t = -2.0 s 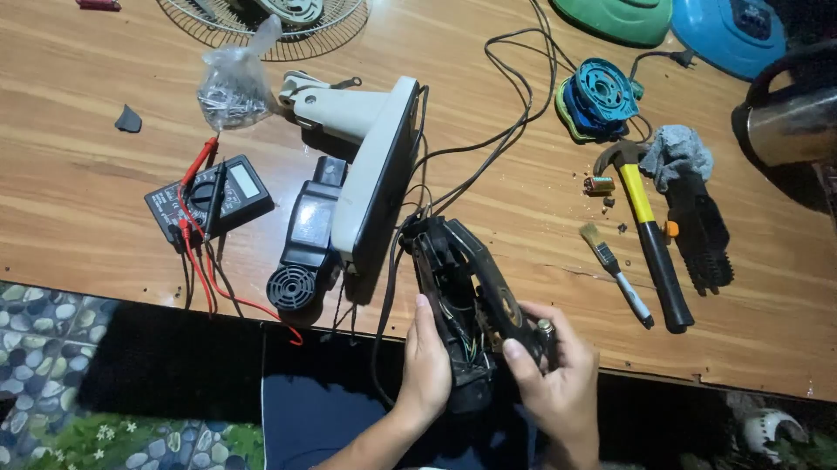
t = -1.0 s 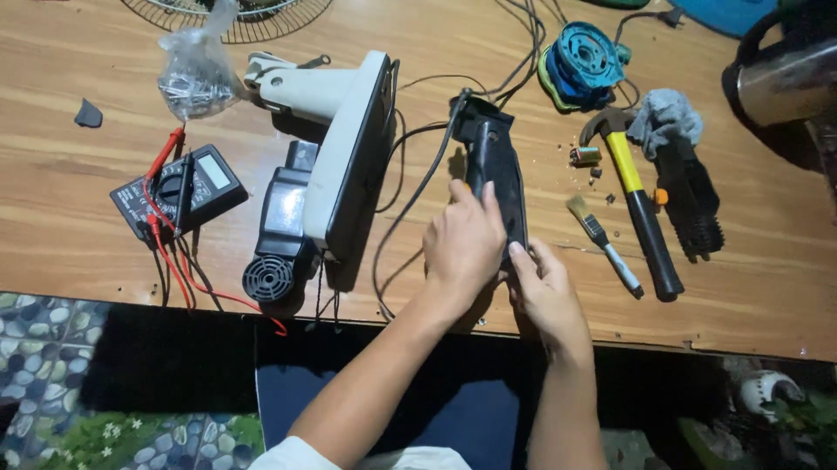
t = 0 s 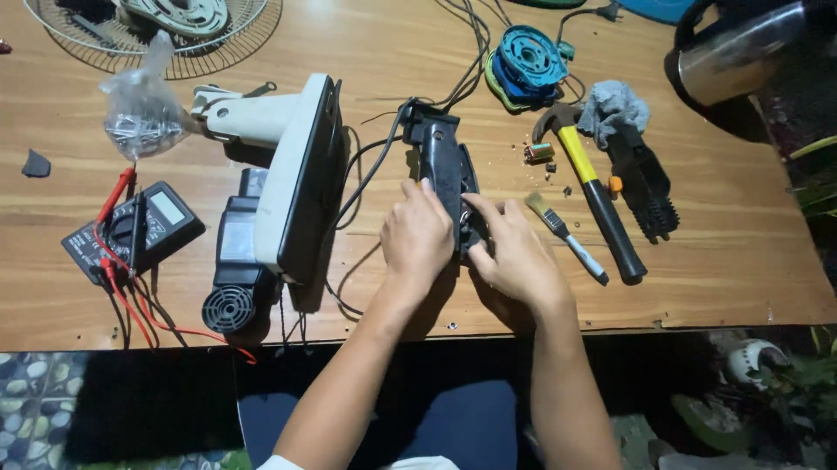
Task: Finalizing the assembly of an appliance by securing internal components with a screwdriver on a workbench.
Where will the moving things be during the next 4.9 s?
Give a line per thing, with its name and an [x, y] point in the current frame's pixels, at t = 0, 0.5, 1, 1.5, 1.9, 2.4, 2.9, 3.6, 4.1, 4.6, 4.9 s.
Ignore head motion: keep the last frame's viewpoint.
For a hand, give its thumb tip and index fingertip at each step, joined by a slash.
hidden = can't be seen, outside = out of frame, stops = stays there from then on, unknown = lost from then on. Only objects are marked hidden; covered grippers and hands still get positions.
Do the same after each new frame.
black appliance housing with yellow ring: [442, 183] [438, 190] [438, 189] [430, 207] [404, 245] [396, 250] [405, 274] [412, 247] [442, 175] [465, 170] [464, 174]
small clear-handled screwdriver: hidden hidden [495, 215] [485, 260] hidden hidden hidden hidden [461, 249] [474, 254] [483, 258]
left hand: [428, 186]/[418, 198] [414, 187]/[417, 202] [411, 187]/[415, 202] [395, 197]/[423, 208] [351, 241]/[397, 251] [356, 248]/[385, 251] [368, 252]/[414, 260] [375, 241]/[394, 229] [437, 170]/[419, 187] [456, 175]/[431, 187] [436, 203]/[425, 177]
right hand: [480, 245]/[464, 200] [472, 248]/[462, 190] [466, 229]/[482, 181] [437, 267]/[469, 223] [378, 333]/[399, 282] [409, 331]/[395, 314] [411, 371]/[398, 369] [427, 337]/[442, 325] [450, 250]/[446, 231] [455, 260]/[461, 229] [463, 245]/[482, 217]

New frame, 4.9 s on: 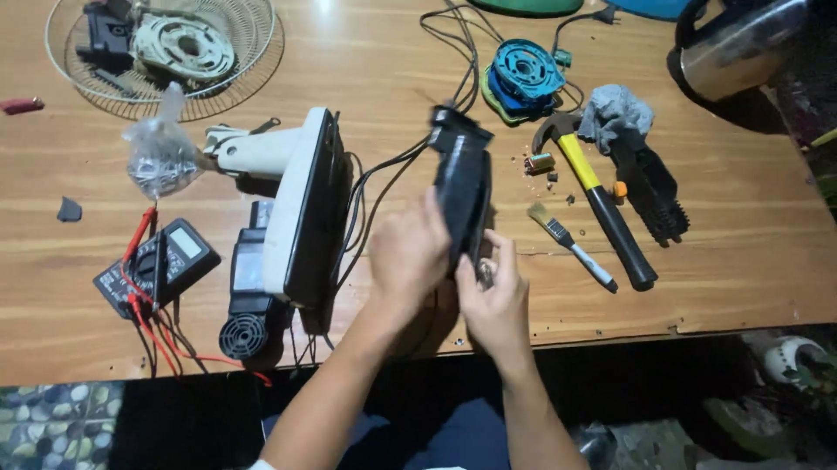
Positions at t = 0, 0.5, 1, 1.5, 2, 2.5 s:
black appliance housing with yellow ring: [462, 193] [377, 272] [382, 273] [374, 276] [390, 272] [395, 282]
small clear-handled screwdriver: [485, 274] [505, 289] [524, 304] [543, 319] [503, 241] [451, 271]
left hand: [436, 223]/[424, 198] [333, 267]/[383, 261] [339, 262]/[381, 254] [331, 262]/[371, 244] [356, 265]/[366, 253] [355, 267]/[386, 246]
right hand: [464, 263]/[482, 234] [378, 352]/[389, 297] [403, 355]/[428, 292] [467, 273]/[467, 269] [489, 238]/[490, 215] [414, 281]/[424, 238]

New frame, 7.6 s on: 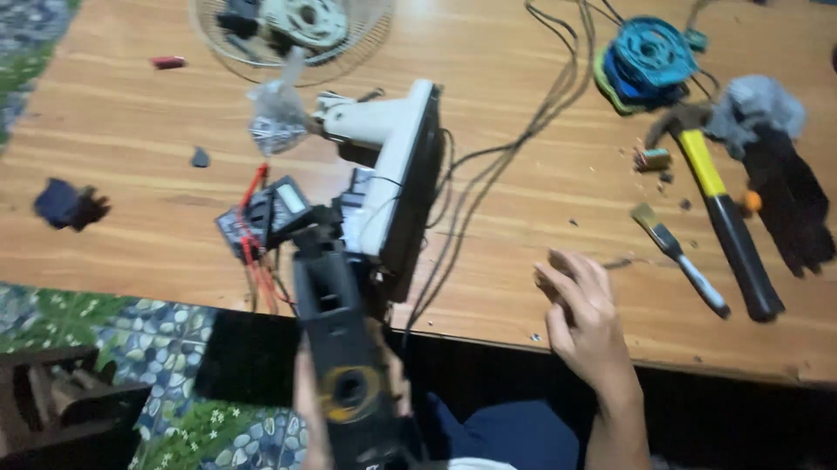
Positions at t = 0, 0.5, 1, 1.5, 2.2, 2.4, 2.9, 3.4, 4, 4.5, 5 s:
black appliance housing with yellow ring: [343, 350] [391, 319] [408, 324] [417, 308] [420, 340] [441, 306] [540, 192] [548, 167] [564, 118] [571, 111] [521, 205]
small clear-handled screwdriver: [582, 270] [579, 282] [578, 293] stops
left hand: [331, 423]/[367, 389] [351, 314]/[420, 320] [365, 312]/[426, 314] [376, 309]/[395, 282] [373, 330]/[426, 303] [410, 304]/[431, 307] [547, 211]/[497, 205] [556, 176]/[514, 169] [572, 135]/[517, 137] [560, 117]/[522, 142] [477, 198]/[505, 209]
right hand: [564, 300]/[541, 270] [552, 296]/[545, 272] [402, 414]/[440, 331] [427, 380]/[454, 339] [447, 355]/[430, 322] [486, 312]/[466, 279] [537, 237]/[546, 207] [556, 222]/[568, 191] [546, 228]/[566, 171] [572, 197]/[621, 139] [552, 248]/[581, 184]

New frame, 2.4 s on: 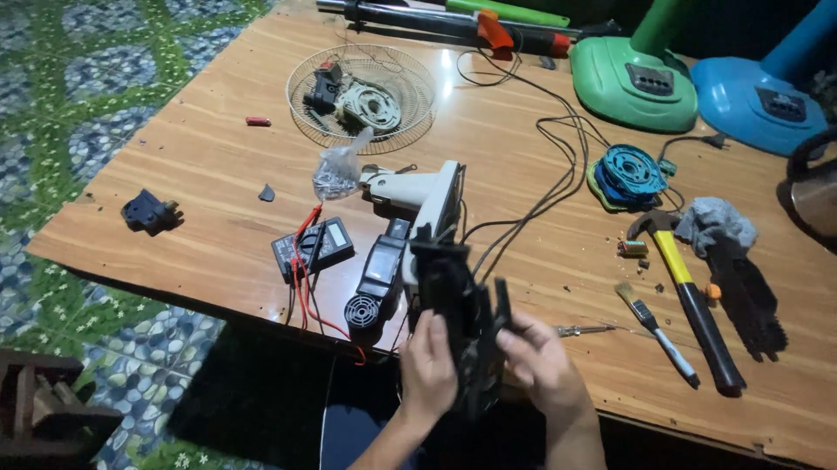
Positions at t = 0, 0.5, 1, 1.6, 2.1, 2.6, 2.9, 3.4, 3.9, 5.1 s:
black appliance housing with yellow ring: [460, 326] [544, 252] [551, 237] [566, 200] [572, 192] [531, 254] [527, 270] [510, 280] [503, 286] [500, 292]
left hand: [436, 319]/[450, 328] [550, 266]/[510, 257] [557, 246]/[523, 236] [571, 212]/[528, 209] [564, 193]/[534, 211] [496, 246]/[516, 261] [488, 263]/[521, 268] [480, 281]/[518, 283] [471, 288]/[509, 278] [481, 290]/[513, 279]
right hand: [497, 334]/[482, 308] [540, 288]/[548, 266] [555, 281]/[567, 259] [547, 286]/[565, 242] [570, 259]/[609, 220] [555, 280]/[578, 241] [520, 293]/[560, 258] [494, 311]/[528, 270] [499, 320]/[529, 275] [513, 324]/[521, 279]

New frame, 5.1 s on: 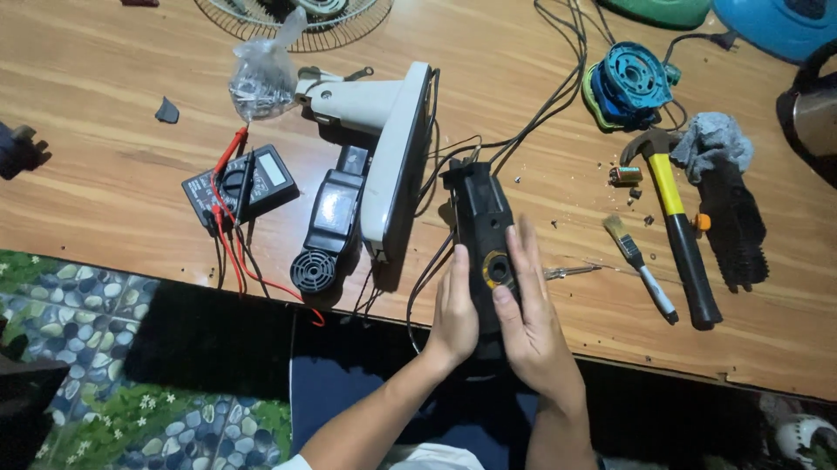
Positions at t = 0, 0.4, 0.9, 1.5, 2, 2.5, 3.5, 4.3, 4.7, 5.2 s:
black appliance housing with yellow ring: [484, 248] [481, 256] [454, 274] [465, 267] stops
small metal screw: [518, 180] [518, 180] [518, 180] [518, 180] [535, 179] [535, 256] [560, 254] [535, 249] [525, 286] [478, 308]
left hand: [462, 248]/[499, 228] [490, 274]/[500, 263] [463, 293]/[471, 281] [470, 284]/[481, 270] [467, 281]/[477, 275] [475, 277]/[478, 279] [475, 278]/[477, 282] [471, 272]/[478, 271] [470, 273]/[475, 274] [463, 275]/[471, 273]
right hand: [500, 290]/[511, 232] [487, 311]/[513, 240] [546, 267]/[549, 229] [532, 189]/[536, 167] [538, 183]/[533, 174] [539, 249]/[524, 247] [565, 260]/[555, 252] [539, 259]/[536, 245] [522, 294]/[530, 275] [488, 326]/[483, 311]

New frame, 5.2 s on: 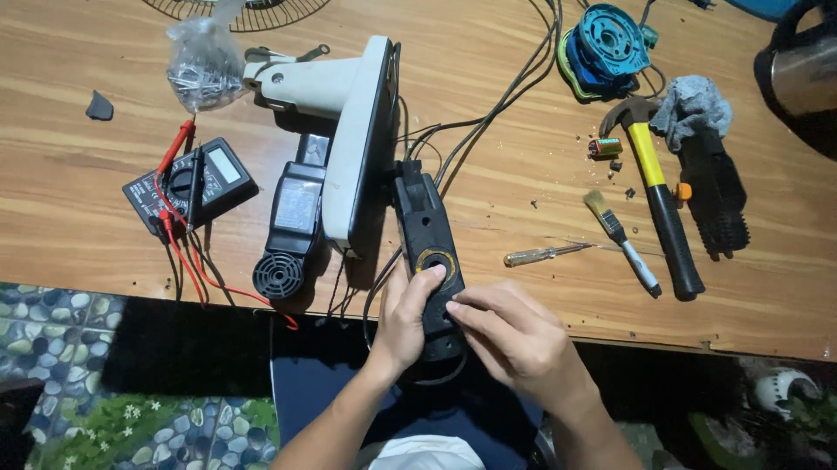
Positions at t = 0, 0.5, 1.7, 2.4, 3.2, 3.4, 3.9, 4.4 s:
small clear-handled screwdriver: [545, 252] [545, 252] [537, 253] [519, 333] [495, 328] stops
small metal screw: [450, 303] [446, 314] [443, 318] [445, 318] [441, 326] stops
right hand: [460, 323]/[453, 307] [457, 336]/[453, 322] [530, 262]/[522, 246] [533, 342]/[569, 310] [496, 338]/[525, 308] [495, 338]/[522, 308] [498, 344]/[526, 313] [495, 342]/[506, 315]

